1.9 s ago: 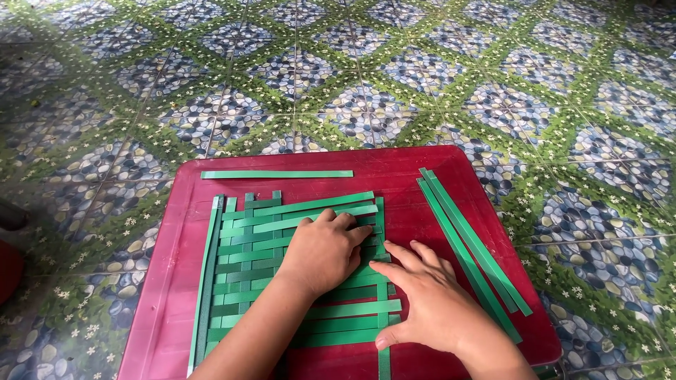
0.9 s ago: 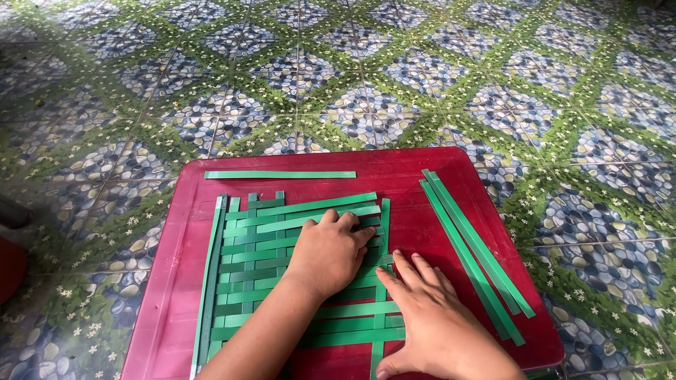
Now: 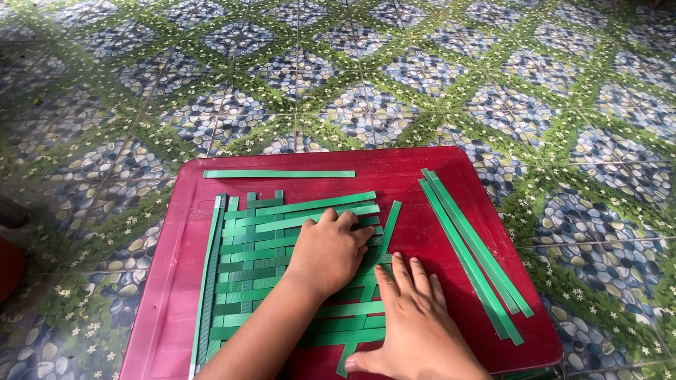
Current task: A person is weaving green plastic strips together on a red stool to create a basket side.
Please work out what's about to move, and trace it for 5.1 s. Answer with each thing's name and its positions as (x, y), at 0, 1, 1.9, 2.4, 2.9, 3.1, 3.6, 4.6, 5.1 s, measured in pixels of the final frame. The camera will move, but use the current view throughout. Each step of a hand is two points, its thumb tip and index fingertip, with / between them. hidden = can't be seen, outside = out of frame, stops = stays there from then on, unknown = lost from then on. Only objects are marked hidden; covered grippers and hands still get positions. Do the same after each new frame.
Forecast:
left hand: (365, 246)/(369, 231) (365, 246)/(370, 231) (394, 270)/(367, 230) (392, 270)/(366, 231) (393, 271)/(367, 231) (393, 270)/(368, 229) (345, 231)/(347, 229) (363, 224)/(352, 219) (357, 218)/(359, 206)
right hand: (347, 364)/(379, 268) (342, 368)/(372, 272) (389, 210)/(395, 197) (394, 207)/(391, 200) (395, 209)/(388, 199) (391, 212)/(388, 200) (390, 220)/(385, 208) (392, 216)/(386, 202) (393, 217)/(386, 200)

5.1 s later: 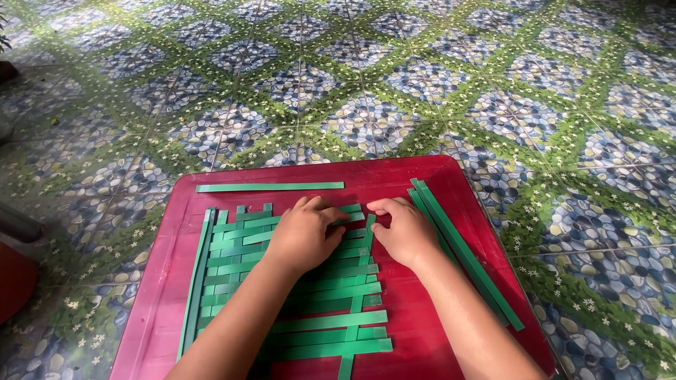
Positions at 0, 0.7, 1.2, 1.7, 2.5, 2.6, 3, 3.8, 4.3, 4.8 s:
right hand: (375, 230)/(369, 212) (375, 235)/(367, 212) (373, 233)/(368, 209) (374, 234)/(368, 211) (376, 233)/(367, 212) (376, 233)/(367, 212) (374, 235)/(365, 215) (351, 267)/(369, 216) stops

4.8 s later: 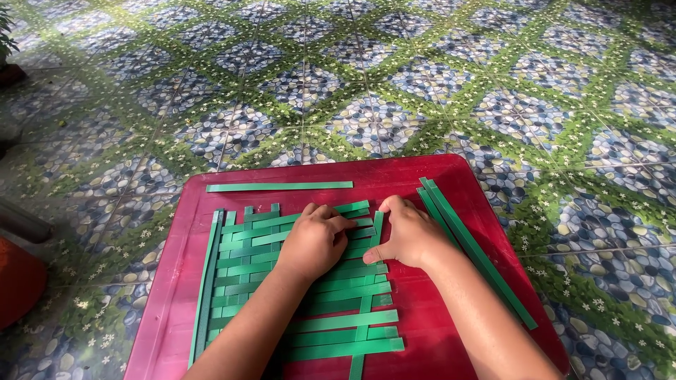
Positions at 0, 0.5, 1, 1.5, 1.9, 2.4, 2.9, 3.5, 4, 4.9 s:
left hand: (340, 235)/(349, 227) (337, 227)/(343, 219) (326, 222)/(326, 222) (331, 223)/(329, 222) (335, 221)/(326, 216) (337, 225)/(329, 215) (340, 218)/(336, 204) (347, 206)/(350, 199) (347, 207)/(352, 201) (347, 211)/(351, 208)
right hand: (366, 260)/(382, 211) (369, 260)/(380, 210) (370, 260)/(380, 212) (371, 260)/(381, 211) (372, 260)/(381, 212) (370, 259)/(379, 212) (369, 258)/(379, 210) outside/(384, 339) (374, 349)/(377, 336) (366, 360)/(374, 343)

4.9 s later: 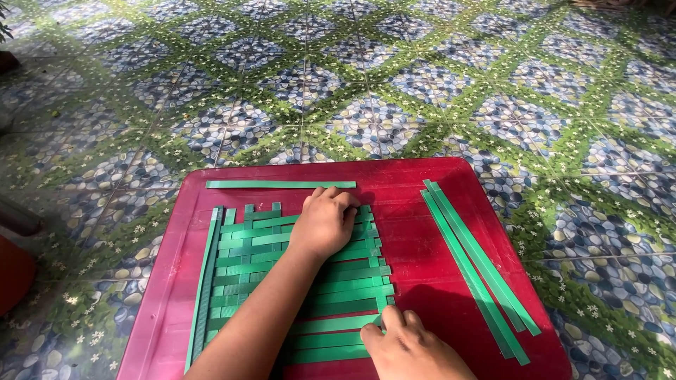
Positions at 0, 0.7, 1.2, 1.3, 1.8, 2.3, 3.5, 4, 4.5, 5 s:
woven green strip panel: (290, 281) (290, 281) (290, 281) (290, 281) (318, 287) (331, 290) (347, 269) (331, 164) (345, 183) (354, 202)
green plastic strip: (377, 280) (379, 298) (379, 298) (379, 298) (379, 298) (399, 280) (423, 265) (399, 72) (368, 96) (376, 122)
left hand: (352, 211)/(356, 208) (326, 196)/(328, 184) (231, 285)/(199, 273) (223, 298)/(198, 279) (232, 306)/(213, 283) (236, 309)/(220, 287) (270, 315)/(278, 300) (296, 289)/(293, 285) (347, 308)/(353, 307) (181, 254)/(194, 219)
right hand: (369, 363)/(378, 346) (399, 279)/(394, 267) (429, 267)/(418, 256) (441, 270)/(428, 262) (414, 289)/(409, 278) (427, 283)/(429, 271) (452, 264)/(472, 249) (437, 267)/(439, 245) (416, 278)/(429, 282) (427, 272)/(450, 266)

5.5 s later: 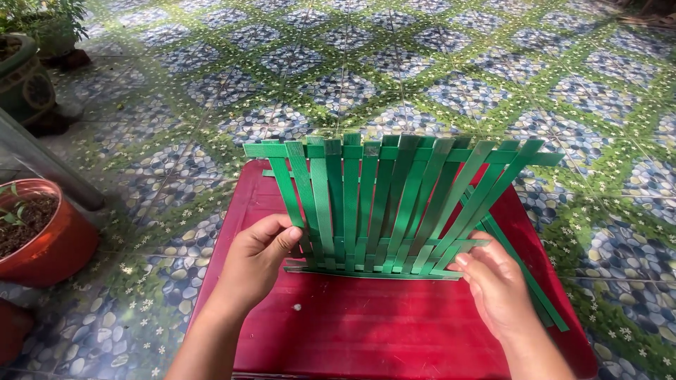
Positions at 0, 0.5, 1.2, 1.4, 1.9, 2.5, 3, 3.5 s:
woven green strip panel: (384, 213) (390, 216) (389, 223) (389, 229) (383, 221) stops
green plastic strip: (404, 154) (405, 161) (410, 166) (413, 180) (391, 228) (397, 227) (396, 232) (391, 237)
left hand: (297, 230)/(303, 238) (300, 230)/(305, 237) (251, 174)/(253, 137) (253, 174)/(265, 176) (283, 211)/(288, 227) (286, 217)/(291, 229) (286, 217)/(291, 229) (284, 216)/(285, 232)
right hand: (463, 257)/(466, 240) (485, 240)/(468, 241) (578, 190)/(566, 156) (558, 202)/(545, 201) (500, 240)/(491, 237) (510, 240)/(491, 243) (528, 234)/(522, 240) (503, 241)/(488, 255)

